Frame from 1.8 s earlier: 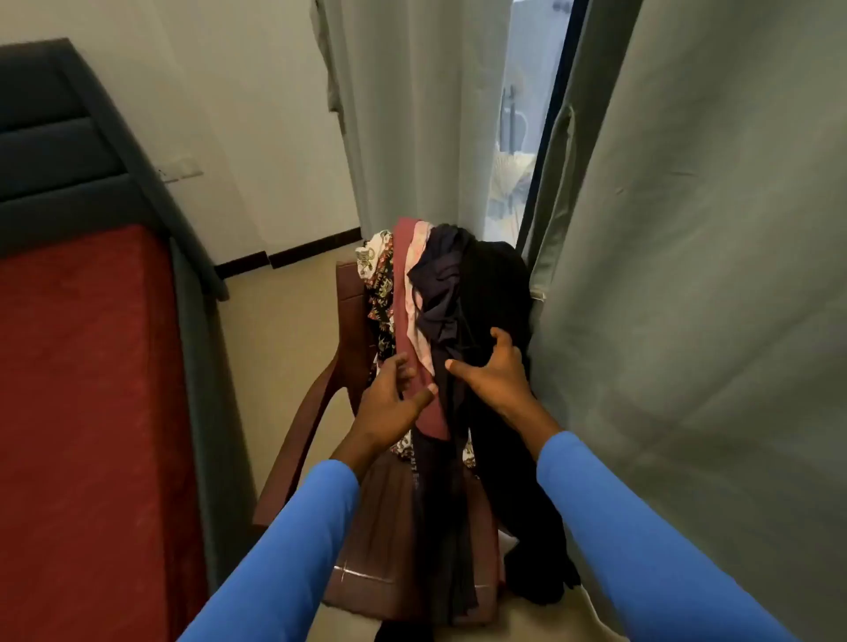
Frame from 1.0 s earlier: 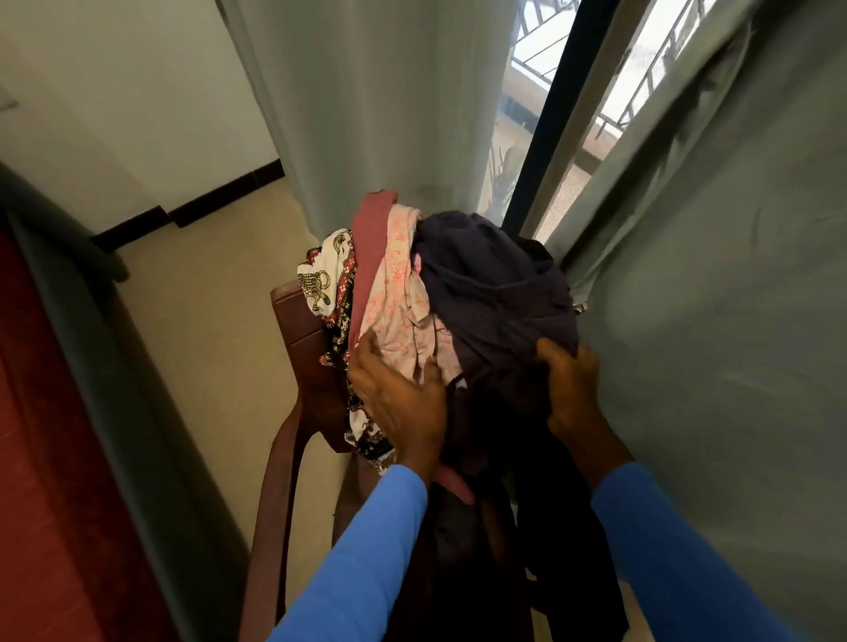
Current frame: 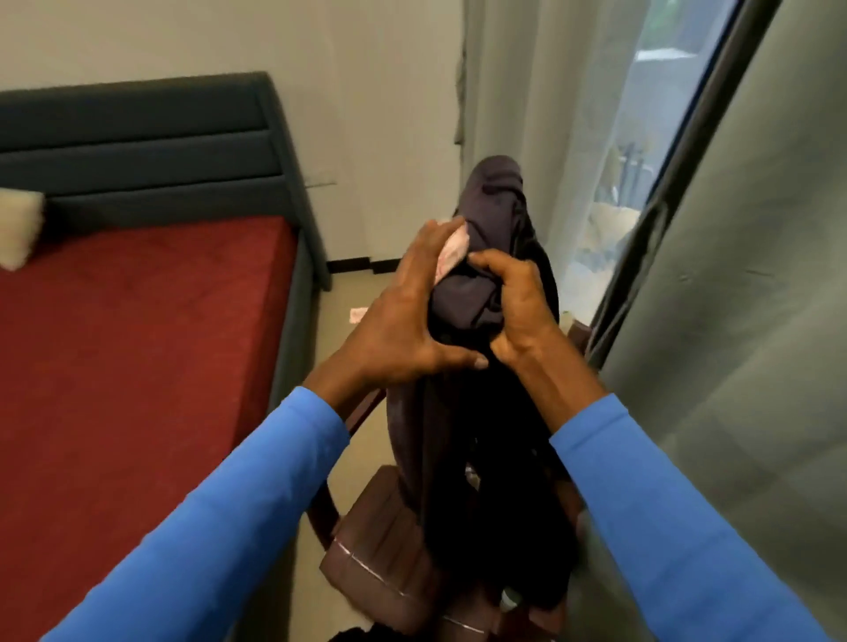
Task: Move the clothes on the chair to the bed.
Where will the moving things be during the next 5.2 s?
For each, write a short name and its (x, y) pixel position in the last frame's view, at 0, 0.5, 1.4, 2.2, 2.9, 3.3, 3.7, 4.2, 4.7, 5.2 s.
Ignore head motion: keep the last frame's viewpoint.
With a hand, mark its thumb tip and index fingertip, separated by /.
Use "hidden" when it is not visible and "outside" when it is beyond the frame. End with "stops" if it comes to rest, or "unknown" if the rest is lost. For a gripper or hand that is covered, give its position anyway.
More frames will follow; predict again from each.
bundle of dark clothes: (479, 371) (177, 348) (135, 526) (97, 533) (61, 574) stops
bundle of patterned and grey clothes: (448, 305) (448, 305) (448, 305) (448, 305) (448, 305) (448, 305) (512, 343) (501, 311) (454, 267) (164, 336)
pink T-shirt: (479, 336) (479, 336) (479, 336) (479, 336) (479, 336) (479, 336) (485, 382) (485, 346) (406, 287) (120, 399)
left hand: (481, 353)/(454, 229) outside outside (84, 470)/(70, 452) (422, 380)/(410, 350) (455, 322)/(435, 307) (467, 322)/(464, 320) (459, 262)/(468, 260) (400, 200)/(383, 190) outside
right hand: (459, 256)/(458, 262) (57, 443)/(149, 282) (98, 528)/(96, 484) (129, 484)/(139, 442) (452, 393)/(481, 378) (510, 333)/(563, 345) (507, 336)/(543, 345) (499, 280)/(493, 285) (409, 219)/(414, 229) (65, 294)/(72, 293)

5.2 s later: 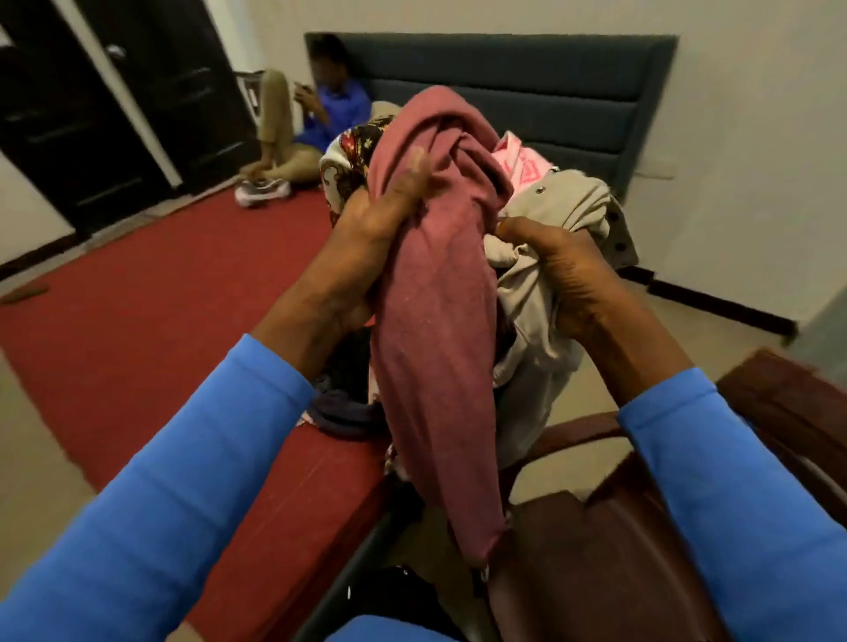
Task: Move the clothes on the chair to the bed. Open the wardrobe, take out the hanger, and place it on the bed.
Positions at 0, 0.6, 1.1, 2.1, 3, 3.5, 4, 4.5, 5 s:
bundle of patterned and grey clothes: (523, 298) (346, 312) (358, 332) (269, 303) hidden hidden hidden hidden hidden
pink T-shirt: (439, 318) (318, 334) (335, 339) (289, 299) hidden hidden hidden hidden hidden
left hand: (421, 158)/(446, 170) (305, 265)/(313, 284) (340, 340)/(317, 333) (50, 442)/outside unknown
right hand: (493, 234)/(491, 232) (332, 287)/(342, 295) (355, 352)/(373, 345) (105, 423)/(58, 413) unknown

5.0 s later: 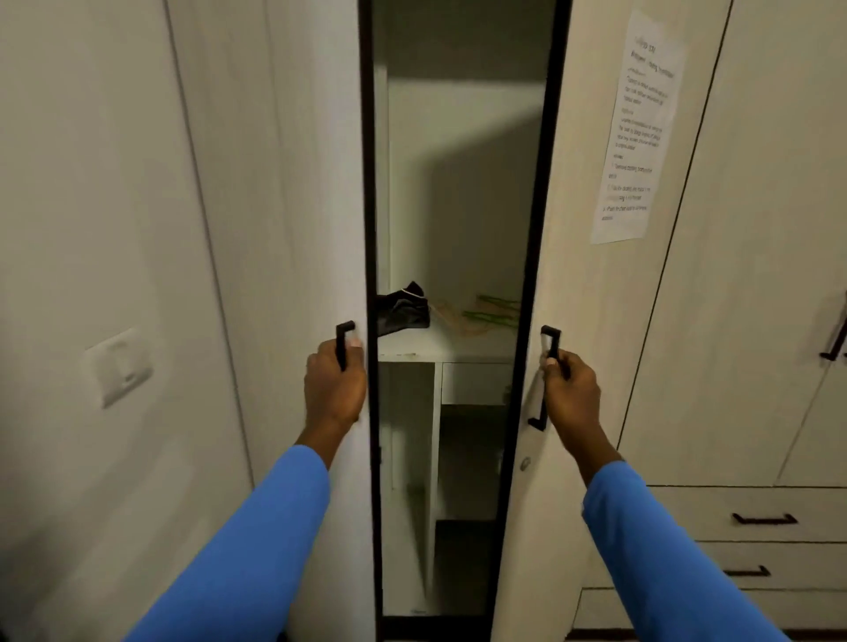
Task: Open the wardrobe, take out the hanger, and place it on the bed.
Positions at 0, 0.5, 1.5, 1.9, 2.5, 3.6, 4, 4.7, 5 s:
plain wardrobe door: (291, 304) (189, 359) (189, 359) hidden hidden hidden hidden hidden hidden
wardrobe door with paper notice: (596, 304) (612, 357) stops
bunch of plastic hangers: (479, 315) (479, 315) (479, 315) (479, 315) (512, 273) (491, 273) (480, 275) (470, 284) (474, 289)
left hand: (350, 338)/(353, 355) (359, 381)/(343, 352) (459, 325)/(456, 314) (456, 315)/(441, 312) (452, 308)/(457, 299) (474, 318)/(465, 304) (472, 309)/(464, 299) (485, 303)/(489, 312) (487, 310)/(491, 313)
right hand: (551, 359)/(545, 354) (634, 387)/(664, 362) (480, 334)/(478, 325) (499, 321)/(501, 313) (519, 319)/(520, 319) (518, 323)/(530, 321) (519, 321)/(541, 307) (487, 320)/(497, 313) (504, 308)/(510, 308)

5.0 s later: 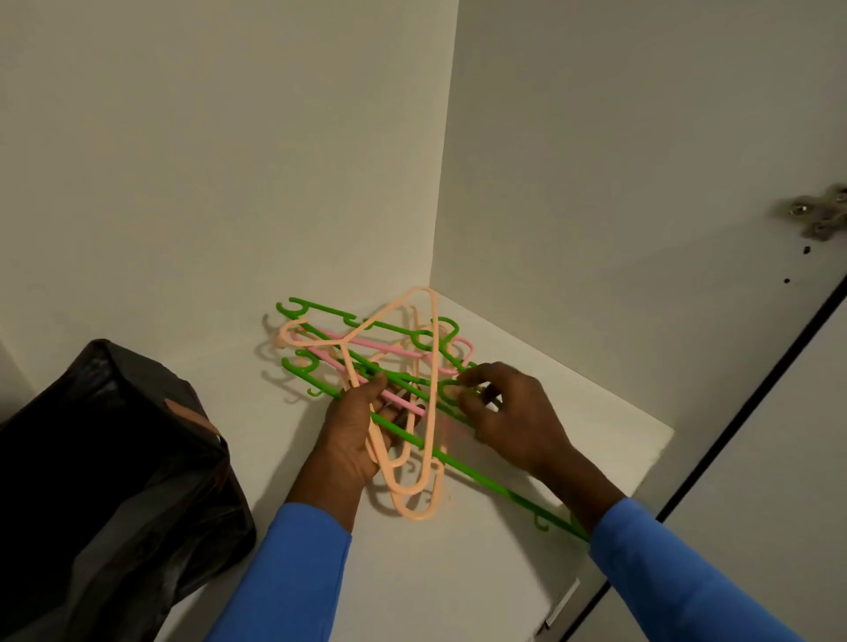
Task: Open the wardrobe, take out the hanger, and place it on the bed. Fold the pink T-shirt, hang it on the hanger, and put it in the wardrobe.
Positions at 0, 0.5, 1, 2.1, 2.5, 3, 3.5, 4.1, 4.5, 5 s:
bunch of plastic hangers: (400, 390) (506, 441) outside hidden outside outside outside outside stops
left hand: (388, 380)/(396, 382) (475, 435)/(476, 419) outside unknown
right hand: (456, 388)/(458, 375) (589, 457)/(611, 416) outside unknown

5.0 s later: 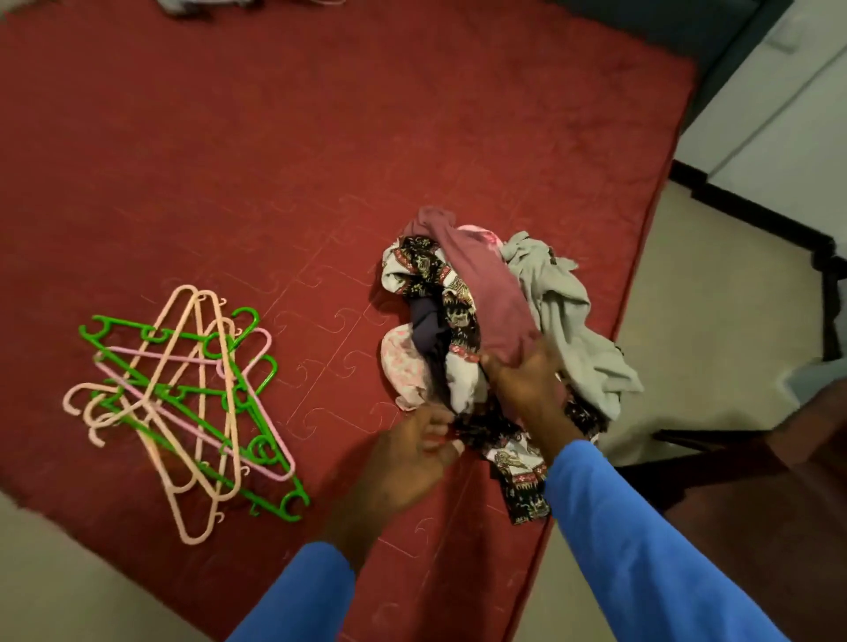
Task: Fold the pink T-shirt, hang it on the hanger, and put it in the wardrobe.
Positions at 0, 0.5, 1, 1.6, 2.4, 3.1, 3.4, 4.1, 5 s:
pink T-shirt: (492, 298) (504, 338) outside outside outside outside outside outside outside
left hand: (457, 444)/(457, 419) (548, 495)/(518, 401) unknown
right hand: (484, 351)/(510, 336) (562, 379)/(565, 410) unknown

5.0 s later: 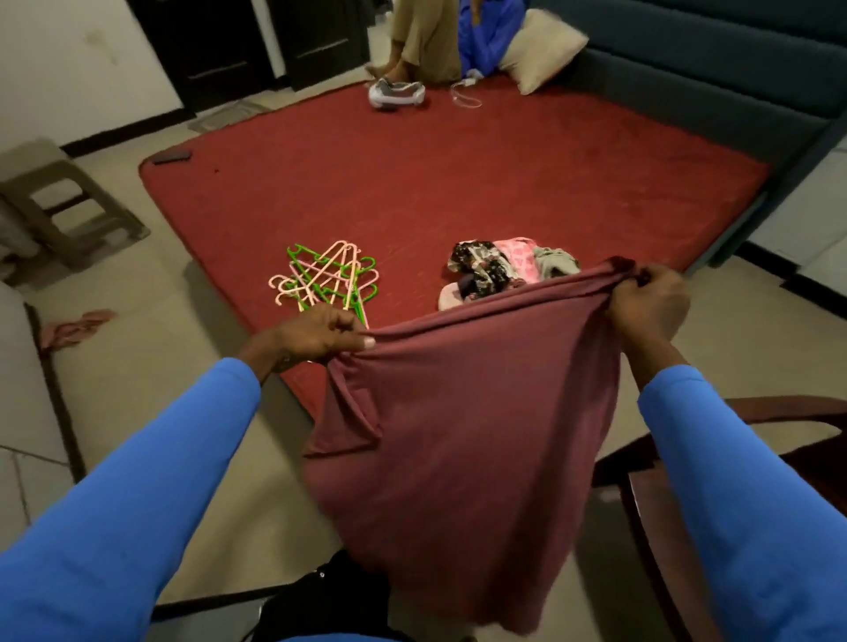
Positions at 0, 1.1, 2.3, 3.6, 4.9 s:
pink T-shirt: (470, 443) (387, 357) (425, 364) (425, 362) (447, 363)
left hand: (373, 344)/(362, 349) (289, 344)/(280, 341) (400, 302)/(399, 292) (402, 300)/(407, 298) (506, 374)/(507, 374)
right hand: (634, 284)/(624, 281) (407, 279)/(410, 276) (425, 379)/(428, 391) (463, 425)/(454, 414) (500, 381)/(503, 376)

